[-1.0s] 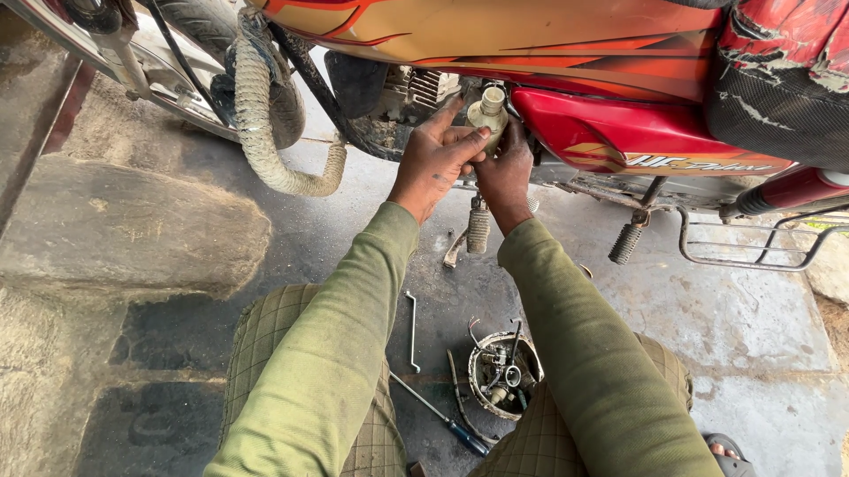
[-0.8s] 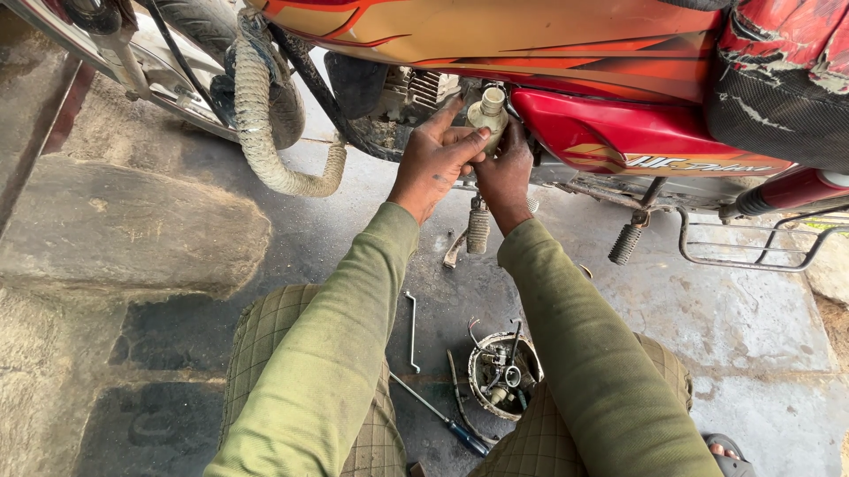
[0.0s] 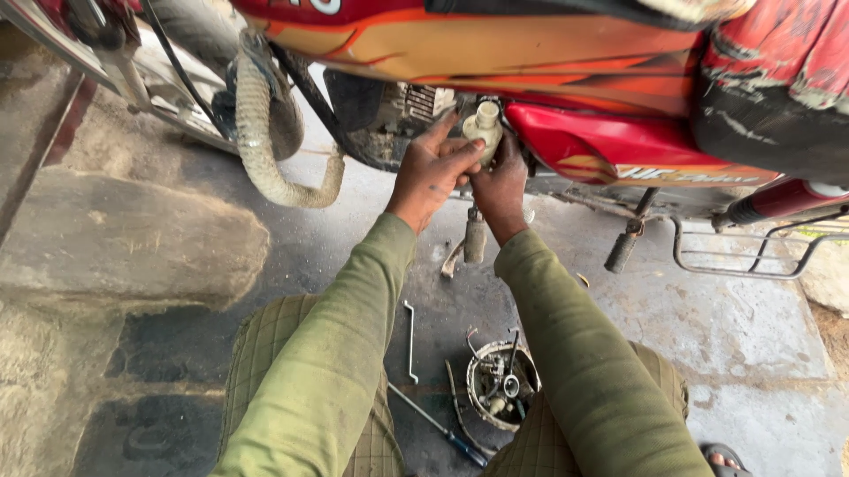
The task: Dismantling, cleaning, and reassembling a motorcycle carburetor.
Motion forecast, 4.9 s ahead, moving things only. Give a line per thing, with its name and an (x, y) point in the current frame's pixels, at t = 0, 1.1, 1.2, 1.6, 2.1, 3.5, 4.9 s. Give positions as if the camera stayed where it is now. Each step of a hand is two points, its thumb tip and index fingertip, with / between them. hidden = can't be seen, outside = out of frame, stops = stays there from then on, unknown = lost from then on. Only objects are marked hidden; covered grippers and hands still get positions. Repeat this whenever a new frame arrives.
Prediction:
left hand: (480, 146)/(454, 115) (456, 120)/(457, 120) (446, 114)/(459, 125) (449, 105)/(461, 129) (455, 106)/(468, 125) (464, 116)/(454, 108) (458, 223)/(434, 198)

